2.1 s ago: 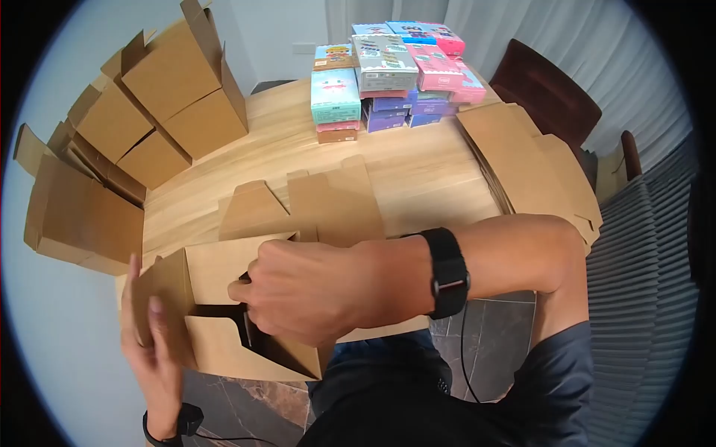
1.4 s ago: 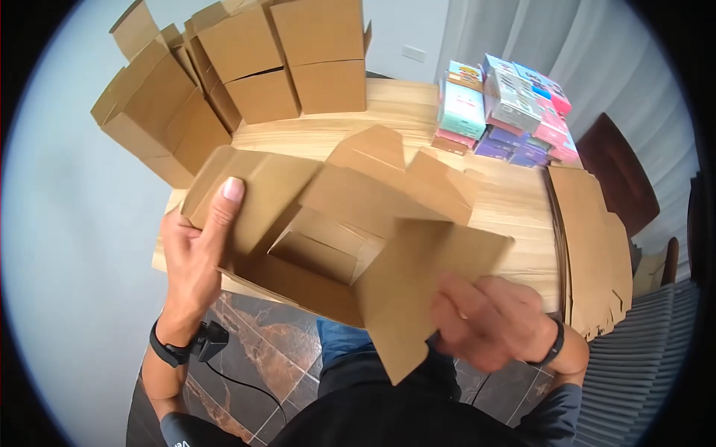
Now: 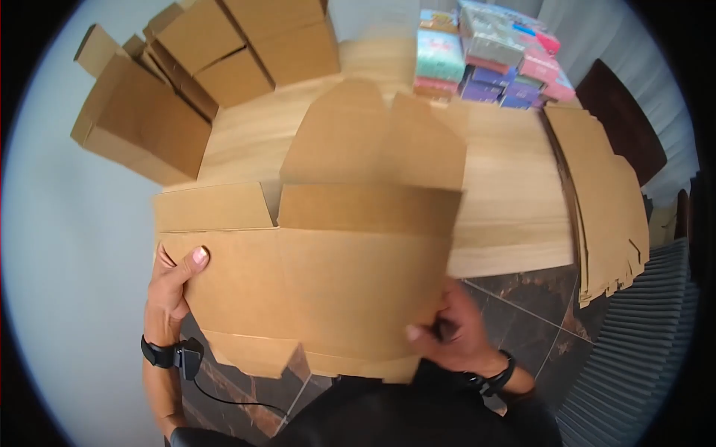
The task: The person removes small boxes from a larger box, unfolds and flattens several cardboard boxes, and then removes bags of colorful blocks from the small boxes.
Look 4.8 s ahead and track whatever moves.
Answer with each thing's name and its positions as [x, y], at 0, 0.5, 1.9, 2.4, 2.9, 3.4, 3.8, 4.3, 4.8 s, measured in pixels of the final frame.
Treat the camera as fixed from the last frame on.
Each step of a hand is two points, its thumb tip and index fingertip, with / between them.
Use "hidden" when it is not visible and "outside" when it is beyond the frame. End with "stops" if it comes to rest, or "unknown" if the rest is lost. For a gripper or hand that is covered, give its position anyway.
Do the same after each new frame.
brown cardboard box: [313, 285] [390, 180] [387, 214] [384, 205] [385, 199] [385, 209] [393, 205] [425, 177] [425, 177]
brown cardboard box: [274, 16] [274, 16] [274, 16] [274, 16] [274, 16] [274, 16] [274, 16] [274, 16] outside
left hand: [201, 252]/[206, 214] [331, 132]/[313, 112] [314, 218]/[303, 177] [335, 228]/[312, 179] [333, 219]/[316, 181] [317, 214]/[302, 180] [329, 217]/[305, 178] [286, 58]/[257, 4] outside
right hand: [409, 330]/[410, 281] [453, 174]/[479, 147] [444, 170]/[463, 141] [447, 187]/[467, 156] [452, 187]/[464, 156] [464, 179]/[469, 160] [465, 180]/[468, 155] [499, 172]/[491, 151] [511, 174]/[506, 151]

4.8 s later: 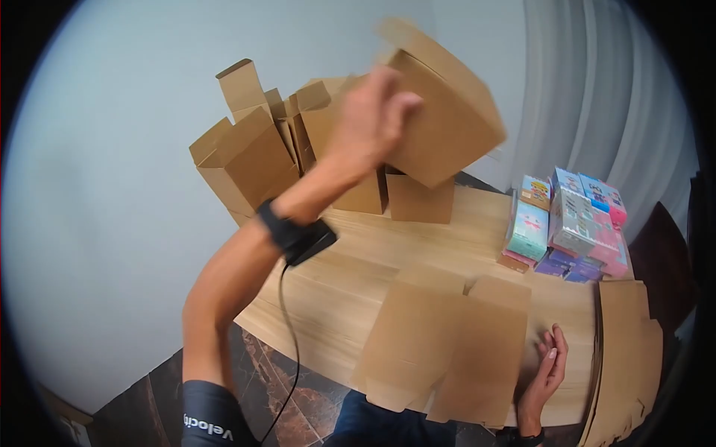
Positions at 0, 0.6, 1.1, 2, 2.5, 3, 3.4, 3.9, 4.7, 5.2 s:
brown cardboard box: [436, 112] [249, 276] [260, 288] [300, 321] [300, 342] [247, 337] [222, 370] [265, 334] outside [304, 372]
left hand: [410, 100]/[398, 86] [173, 288]/[206, 267] [216, 191]/[246, 186] [275, 315]/[277, 246] [270, 313]/[291, 253] [184, 313]/[197, 284] [146, 321]/[154, 308] [125, 336]/[126, 306] outside outside
right hand: [553, 349]/[555, 329] [388, 410]/[389, 393] [292, 356]/[233, 287] [317, 342]/[290, 315] [284, 351]/[269, 322] [255, 406]/[246, 347] [240, 440]/[232, 407] [217, 443]/[217, 431] outside outside/[545, 429]

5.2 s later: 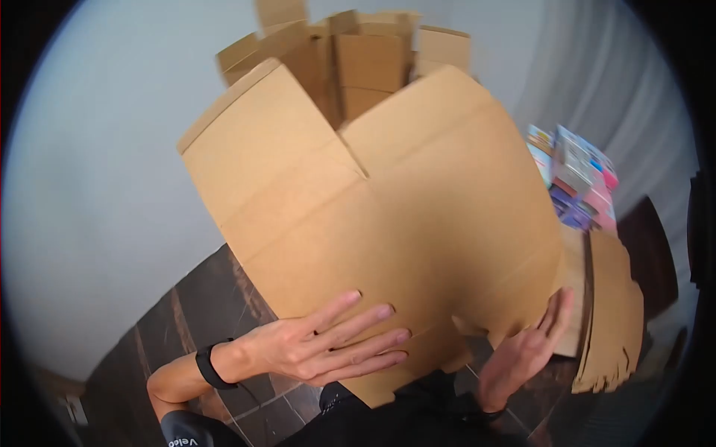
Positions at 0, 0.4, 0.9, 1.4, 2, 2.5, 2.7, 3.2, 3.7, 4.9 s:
brown cardboard box: [489, 258] [489, 258] [493, 259] [500, 281] [504, 279] [508, 272] [492, 266] [433, 207] [488, 251] [488, 251]
flattened brown cardboard box: [542, 312] [536, 319] [531, 325] hidden hidden hidden hidden hidden hidden hidden
brown cardboard box: [392, 229] [580, 329] [628, 330] [612, 330] [620, 321] [623, 300] stops
brown cardboard box: [443, 50] [443, 50] [443, 50] [443, 50] [443, 50] [443, 50] [443, 50] [443, 50] [465, 76] [456, 152]
left hand: [362, 357]/[399, 348] [501, 384]/[535, 384] [463, 226]/[449, 186] [452, 265]/[441, 275] [451, 268]/[440, 269] [460, 265]/[448, 250] [441, 258]/[428, 234] [382, 214]/[373, 185] [450, 118]/[453, 89] [389, 171]/[381, 165]
right hand: [554, 360]/[575, 317] [566, 415]/[574, 390] [635, 361]/[636, 362] [623, 362]/[620, 371] [625, 373]/[620, 390] [592, 322]/[616, 299] [559, 304]/[584, 284] [459, 259]/[478, 225] [517, 270]/[525, 250] [453, 190]/[443, 180]

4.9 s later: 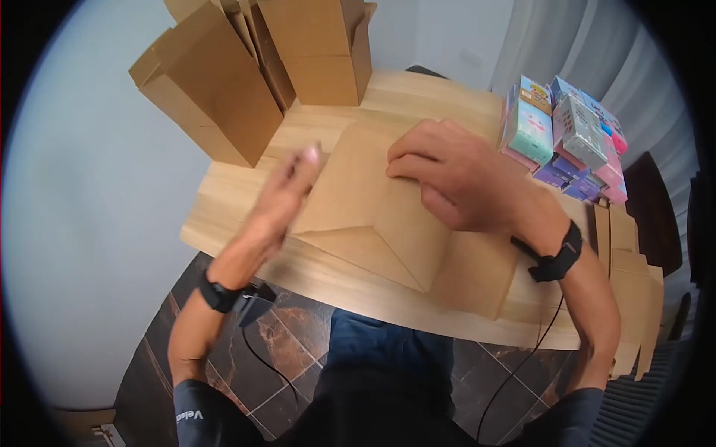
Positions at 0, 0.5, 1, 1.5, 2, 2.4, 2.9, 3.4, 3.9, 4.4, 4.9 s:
brown cardboard box: [369, 207] [380, 226] [412, 225] [384, 221] [426, 244] [531, 247] [621, 242] [544, 269] [489, 323] [485, 308] [490, 295]
left hand: [330, 170]/[325, 157] [357, 242]/[370, 149] [380, 233]/[345, 133] [262, 116]/[287, 118] [399, 135]/[392, 172] [492, 322]/[512, 154] outside [386, 308]/[319, 220] [396, 255]/[396, 201] [321, 281]/[347, 207] [435, 325]/[432, 211]
right hand: [419, 189]/[403, 177] [421, 224]/[391, 222] [437, 262]/[436, 266] [520, 228]/[538, 103] [495, 278]/[481, 127] unknown

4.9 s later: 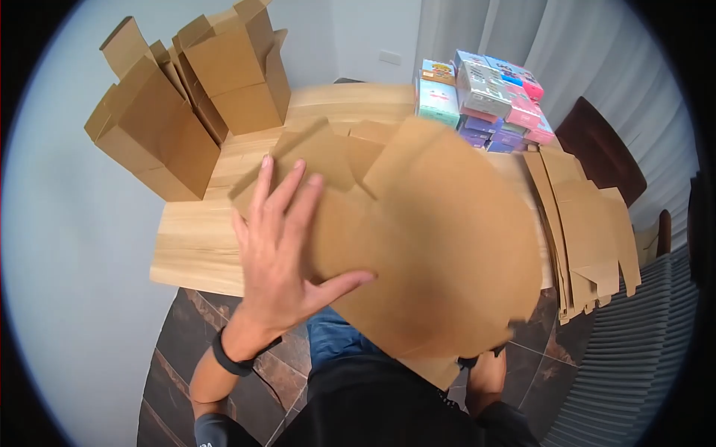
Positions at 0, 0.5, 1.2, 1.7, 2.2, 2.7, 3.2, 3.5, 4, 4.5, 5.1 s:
brown cardboard box: [360, 143] [360, 143] [346, 190] [343, 196] [345, 199] [344, 194] [334, 176] stops
brown cardboard box: [420, 246] [400, 264] [568, 229] [589, 232] [580, 226] [585, 216] stops
brown cardboard box: [143, 121] [143, 121] [143, 121] [143, 121] [143, 121] [143, 121] [142, 115] [122, 111] [336, 201] [348, 235] [372, 236]
left hand: [364, 276]/[324, 175] [373, 283]/[383, 249] [272, 197]/[256, 206] [261, 202]/[249, 210] [263, 201]/[251, 209] [263, 210]/[252, 202] [140, 99]/[108, 90] [77, 100]/[76, 105] [146, 165]/[153, 158] [273, 213]/[273, 199] [328, 281]/[330, 260]
right hand: [507, 248]/[507, 244] [497, 275]/[517, 242] [644, 241]/[643, 228] [590, 214]/[601, 208] [564, 222]/[578, 208] [545, 223]/[574, 191] [535, 276]/[542, 235] [497, 290]/[491, 274] [456, 332]/[458, 269] [366, 257]/[329, 220] [379, 273]/[378, 258]

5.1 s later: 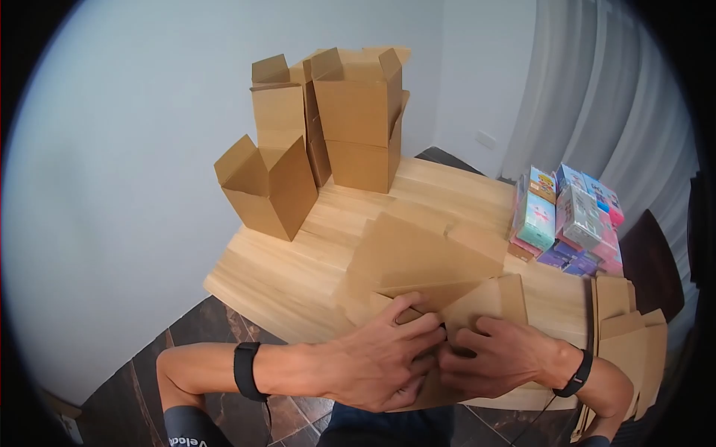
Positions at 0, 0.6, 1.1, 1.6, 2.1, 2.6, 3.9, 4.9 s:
brown cardboard box: [447, 335] [436, 339] [521, 389] [633, 419] hidden [622, 358] [611, 352] [619, 349]
left hand: [418, 382]/[423, 362] [366, 338]/[357, 329] outside/[449, 412] unknown
right hand: [459, 382]/[464, 371] [507, 437]/[528, 365] [469, 420]/[508, 391] unknown

